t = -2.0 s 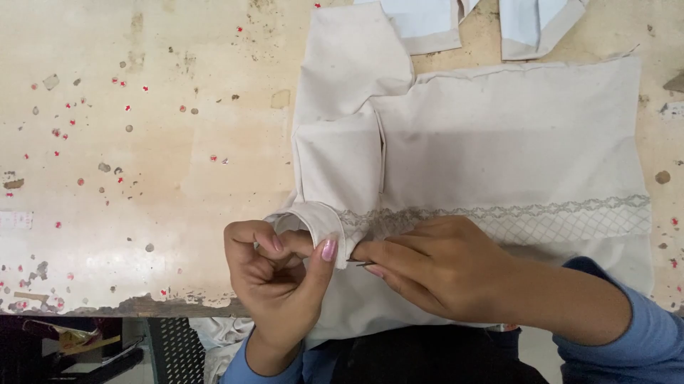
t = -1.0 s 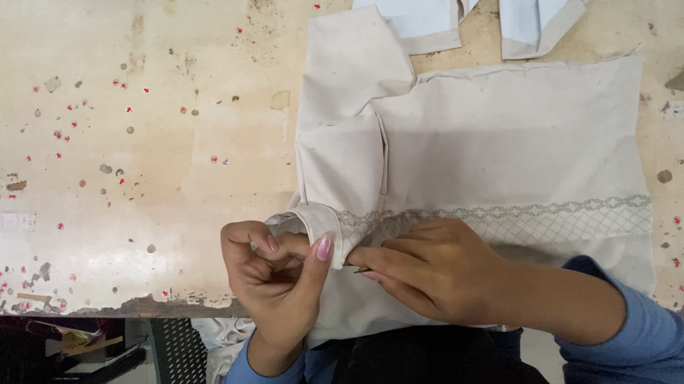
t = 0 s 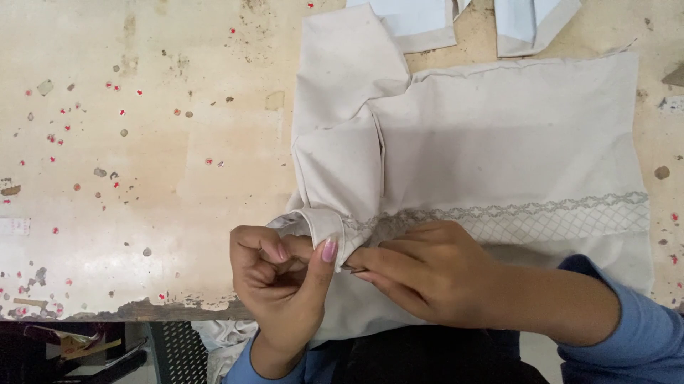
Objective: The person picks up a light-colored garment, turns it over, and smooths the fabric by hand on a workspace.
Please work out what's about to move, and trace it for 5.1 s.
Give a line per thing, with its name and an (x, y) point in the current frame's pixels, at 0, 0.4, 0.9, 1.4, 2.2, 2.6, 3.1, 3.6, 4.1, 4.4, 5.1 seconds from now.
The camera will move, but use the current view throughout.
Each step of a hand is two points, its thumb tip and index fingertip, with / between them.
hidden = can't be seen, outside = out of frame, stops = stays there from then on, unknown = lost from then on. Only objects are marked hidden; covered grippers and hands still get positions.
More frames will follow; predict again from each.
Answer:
small dark thread snips: (357, 270) (357, 267) (358, 263) (363, 269) (364, 255) (363, 251) (367, 263) (366, 266) (404, 246) (399, 255) (398, 252)
left hand: (332, 245)/(280, 258) (346, 242)/(294, 247) (328, 234)/(276, 240) (329, 238)/(275, 247) (335, 234)/(284, 250) (336, 247)/(281, 225) (333, 252)/(262, 252) (337, 252)/(274, 251) (340, 247)/(276, 244) (346, 255)/(282, 260) (343, 251)/(278, 257)
right hand: (365, 274)/(351, 262) (357, 286)/(355, 266) (367, 269)/(355, 257) (371, 272)/(350, 255) (367, 261)/(355, 258) (370, 255)/(354, 248) (376, 264)/(353, 251) (373, 272)/(354, 257) (371, 250)/(370, 241) (364, 259)/(365, 253) (359, 259)/(362, 249)

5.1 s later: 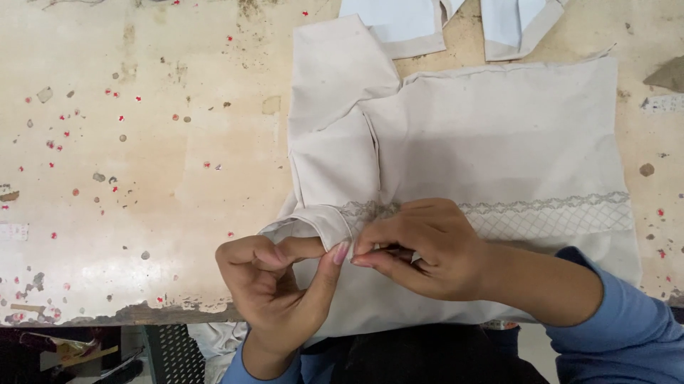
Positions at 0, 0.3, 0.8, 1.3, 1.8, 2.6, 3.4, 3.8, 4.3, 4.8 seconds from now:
cream embroidered shirt: (447, 176) (449, 163) (448, 177) (447, 177) (449, 177) (446, 178) (438, 173) (432, 173) stops
small dark thread snips: (394, 253) (412, 207) (380, 258) (397, 250) (396, 252) (396, 254) (348, 204) (360, 239) (366, 225) (334, 287)
left hand: (341, 253)/(278, 259) (345, 257)/(282, 270) (345, 253)/(284, 263) (339, 251)/(274, 266) (338, 247)/(277, 263) (339, 245)/(276, 263) (291, 236)/(275, 234) (303, 243)/(295, 245) (297, 253)/(305, 253) (313, 243)/(304, 268)
right hand: (357, 260)/(359, 250) (385, 205)/(398, 215) (364, 243)/(365, 242) (354, 257)/(359, 246) (353, 269)/(366, 251) (351, 260)/(358, 250) (353, 214)/(339, 201) (339, 255)/(325, 211) (341, 235)/(366, 240) (335, 294)/(328, 286)

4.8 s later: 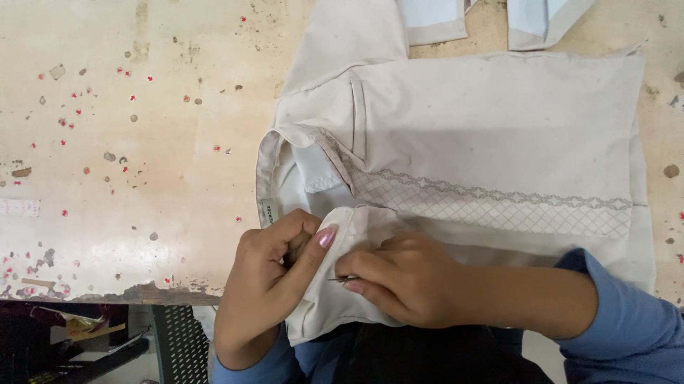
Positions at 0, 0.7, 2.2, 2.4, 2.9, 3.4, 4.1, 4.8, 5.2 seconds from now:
small dark thread snips: (348, 279) (354, 241) (385, 229) (378, 234) (355, 247) (356, 245) (360, 279) (358, 244) (380, 228)
left hand: (330, 233)/(319, 258) (320, 237)/(323, 248) (347, 246)/(349, 253) (329, 240)/(332, 251) (326, 238)/(331, 250) (329, 239)/(334, 249) (331, 227)/(334, 240) (329, 239)/(335, 247) (332, 242)/(339, 247)
right hand: (350, 286)/(342, 278) (363, 251)/(349, 240) (376, 239)/(366, 247) (376, 247)/(355, 245) (366, 256)/(345, 244) (365, 251)/(345, 244) (359, 275)/(356, 275) (365, 249)/(348, 240) (383, 239)/(366, 230)

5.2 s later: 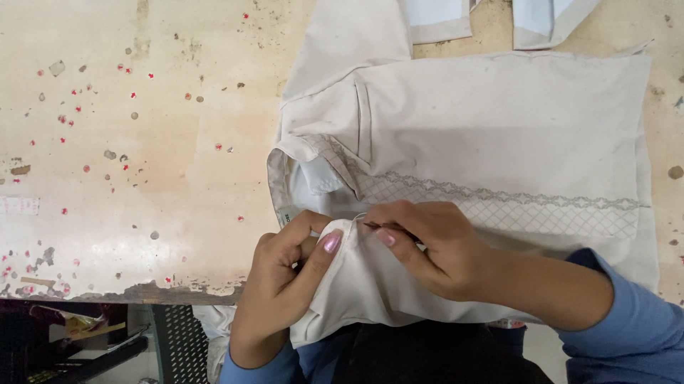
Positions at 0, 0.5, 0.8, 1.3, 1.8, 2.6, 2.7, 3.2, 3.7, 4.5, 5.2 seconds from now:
small dark thread snips: (383, 226) (388, 237) (418, 202) (357, 245) (361, 247) (361, 304) (368, 271) (355, 256) (356, 267) stops
left hand: (335, 239)/(341, 245) (351, 238)/(360, 241) (338, 234)/(339, 254) (332, 231)/(333, 251) (336, 231)/(333, 253) (336, 223)/(331, 244) (335, 224)/(331, 249) (332, 229)/(327, 252) (332, 229)/(326, 252) (333, 228)/(328, 251) (342, 231)/(336, 250)
right hand: (386, 236)/(368, 227) (373, 232)/(374, 231) (391, 202)/(387, 199) (367, 254)/(354, 243) (367, 253)/(352, 242) (348, 293)/(357, 286) (369, 274)/(363, 265) (359, 264)/(356, 252) (361, 272)/(356, 264) stops

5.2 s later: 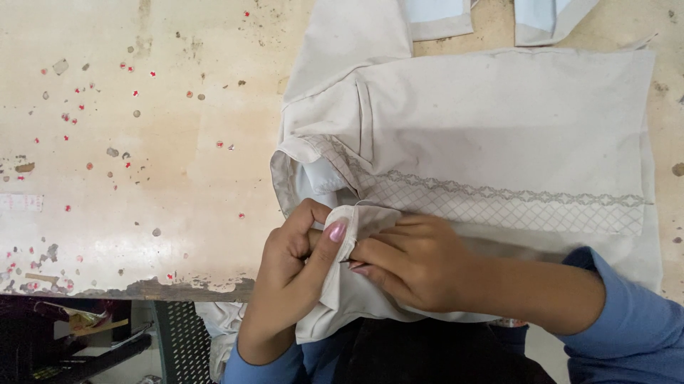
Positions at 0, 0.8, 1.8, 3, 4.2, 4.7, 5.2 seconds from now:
small dark thread snips: (356, 263) (358, 260) hidden (357, 255) (368, 270) (389, 237) (390, 247)
left hand: (340, 226)/(334, 246) (333, 231)/(329, 248) (328, 237)/(320, 256) (335, 239)/(326, 255) (347, 243)/(343, 258) (336, 230)/(332, 250) (350, 236)/(340, 259)
right hand: (360, 269)/(355, 260) (362, 267)/(350, 254) (404, 232)/(383, 238) (365, 261)/(356, 250) (370, 273)/(361, 259) (359, 252)/(359, 238) (367, 248)/(361, 240)

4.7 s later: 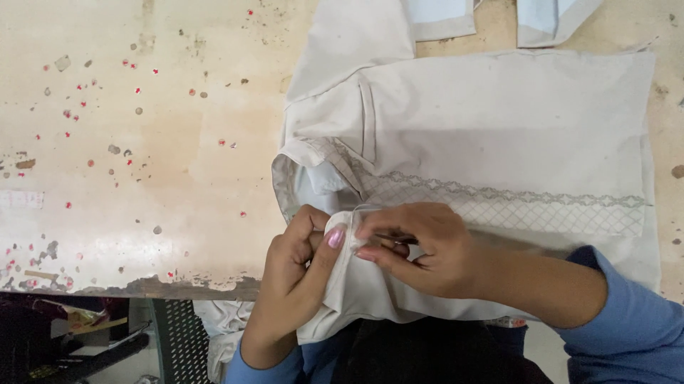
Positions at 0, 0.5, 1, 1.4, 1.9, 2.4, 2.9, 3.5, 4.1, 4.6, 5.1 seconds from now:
small dark thread snips: (391, 238) (392, 249) (421, 218) (391, 255) (420, 202) (383, 253) (397, 247) (392, 248) (355, 250) stops
left hand: (339, 231)/(334, 251) (353, 238)/(342, 260) (346, 235)/(335, 262) (346, 234)/(337, 259) (350, 231)/(334, 262) (345, 228)/(334, 258) (346, 221)/(333, 254) (354, 224)/(342, 254) (334, 218)/(332, 249) stops
right hand: (361, 253)/(361, 239) (369, 249)/(363, 242) (390, 217)/(405, 236) (361, 255)/(362, 255) (404, 200)/(402, 208) (364, 247)/(364, 249) (365, 257)/(367, 250) (386, 249)/(387, 255) (370, 259)/(348, 244) (369, 260)/(351, 247) (368, 260)/(351, 250)

